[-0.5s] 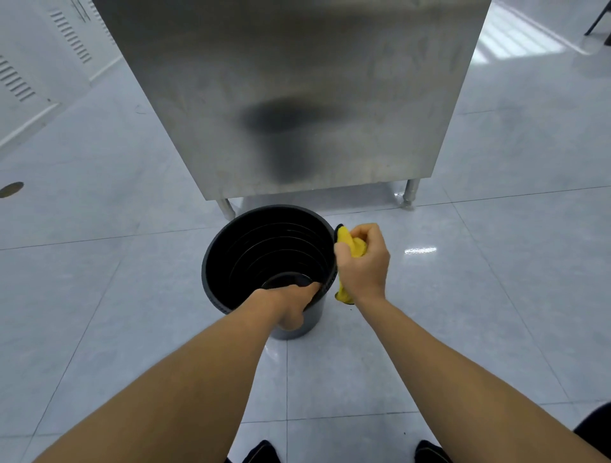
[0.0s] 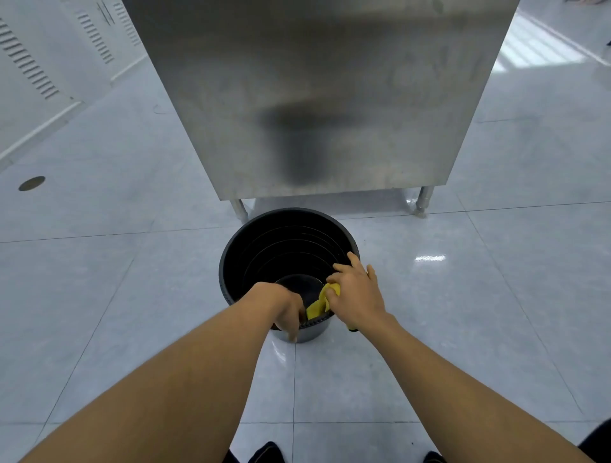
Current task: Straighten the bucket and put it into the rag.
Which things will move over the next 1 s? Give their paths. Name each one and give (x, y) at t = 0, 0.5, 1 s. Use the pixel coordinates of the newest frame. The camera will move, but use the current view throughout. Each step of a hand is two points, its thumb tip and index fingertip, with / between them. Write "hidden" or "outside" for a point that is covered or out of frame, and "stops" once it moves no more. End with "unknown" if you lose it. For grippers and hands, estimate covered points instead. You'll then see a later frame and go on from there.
black plastic bucket: (290, 271) (302, 276) (299, 278)
left hand: (294, 340)/(294, 319) (307, 343)/(295, 339) (321, 339)/(300, 332)
right hand: (330, 285)/(326, 281) (353, 294)/(347, 290) (340, 297)/(343, 299)

